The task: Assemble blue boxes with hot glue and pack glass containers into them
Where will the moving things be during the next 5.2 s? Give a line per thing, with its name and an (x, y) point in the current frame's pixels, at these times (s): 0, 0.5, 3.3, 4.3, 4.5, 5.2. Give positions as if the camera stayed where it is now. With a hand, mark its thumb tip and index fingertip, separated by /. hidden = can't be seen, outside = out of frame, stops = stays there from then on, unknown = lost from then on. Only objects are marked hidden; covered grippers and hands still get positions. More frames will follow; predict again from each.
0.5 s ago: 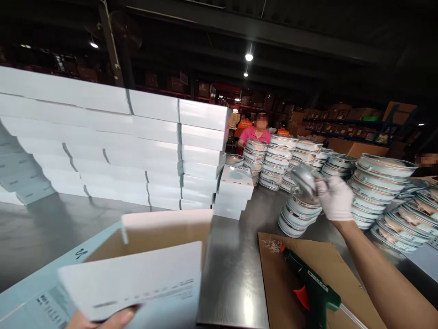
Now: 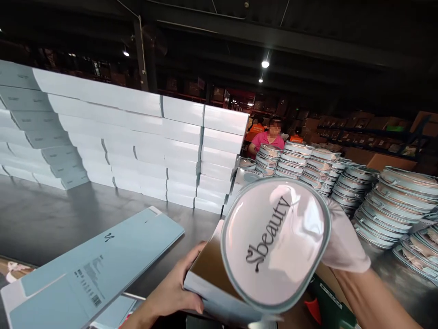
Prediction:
green hot glue gun: (330, 303) (330, 303) (321, 304) (324, 306) stops
light blue cardboard box: (219, 283) (234, 273) (233, 271) (233, 271) (266, 259) (253, 176)
light blue cardboard box: (96, 267) (96, 267) (96, 267) (96, 267) (96, 267) (108, 267)
oval clear container with blue trim: (283, 219) (226, 257) hidden hidden hidden hidden
left hand: (203, 313)/(216, 244) (209, 306)/(211, 241) (213, 287)/(224, 254) (199, 250)/(201, 238) (205, 255)/(200, 228) (135, 229)/(117, 231)

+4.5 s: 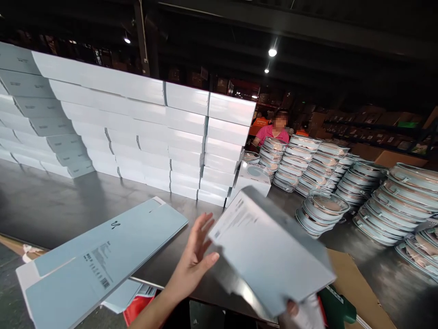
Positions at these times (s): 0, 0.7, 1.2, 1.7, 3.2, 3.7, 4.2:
green hot glue gun: (337, 306) (337, 306) (337, 306) (337, 306) (348, 298) (327, 316) outside
light blue cardboard box: (270, 251) (259, 169) stops
light blue cardboard box: (101, 259) (117, 252) (180, 274) hidden (238, 316) (231, 300) (232, 307)
left hand: (210, 245)/(206, 219) (142, 218)/(124, 219) (150, 250)/(134, 247) unknown
right hand: (267, 271)/(271, 253) (258, 204)/(258, 185) (242, 287)/(247, 262) unknown

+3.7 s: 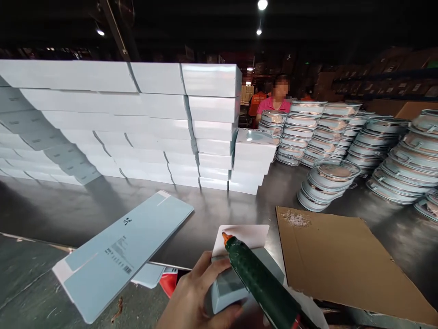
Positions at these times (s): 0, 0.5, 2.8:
green hot glue gun: (337, 279) (314, 297) (341, 262)
left hand: (230, 303)/(237, 267) (222, 297)/(222, 264) unknown

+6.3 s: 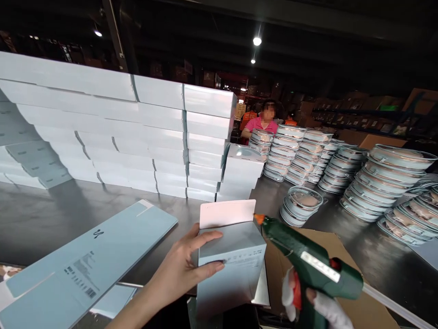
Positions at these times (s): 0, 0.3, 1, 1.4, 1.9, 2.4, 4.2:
light blue cardboard box: (231, 260) (228, 259) (226, 262) (217, 259) (281, 148) (247, 147) (247, 147)
light blue cardboard box: (86, 263) (86, 263) (86, 263) (86, 263) (86, 263) (99, 260) (238, 246)
left hand: (219, 259)/(223, 236) (210, 281)/(222, 247) (209, 274)/(215, 250) (202, 256)/(205, 244) (171, 236)/(176, 230) (128, 221)/(107, 217) (205, 259)/(203, 220)

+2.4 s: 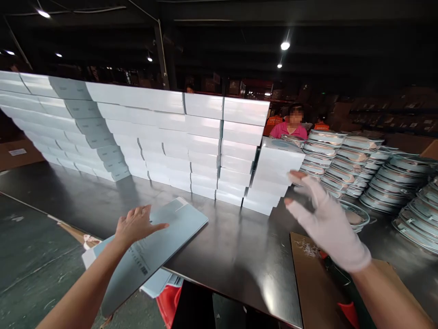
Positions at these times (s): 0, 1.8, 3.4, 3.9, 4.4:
light blue cardboard box: (151, 247) (280, 257) (251, 302) (258, 315) (252, 328)
left hand: (171, 216)/(155, 211) (242, 264)/(236, 225) (240, 324)/(246, 290) outside/(244, 293) outside/(231, 302)
right hand: (287, 194)/(288, 172) (313, 280)/(324, 232) unknown

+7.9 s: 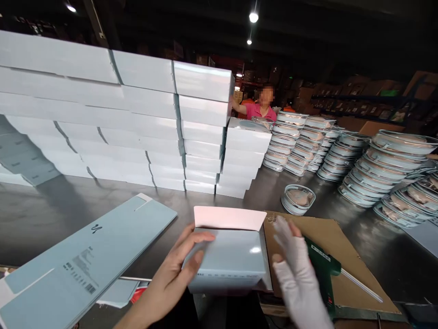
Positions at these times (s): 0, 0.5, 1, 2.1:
green hot glue gun: (322, 265) (295, 263) (267, 261) (319, 259)
left hand: (201, 250)/(211, 241) (211, 264)/(214, 236) (234, 253)/(235, 226) (206, 262)/(217, 232)

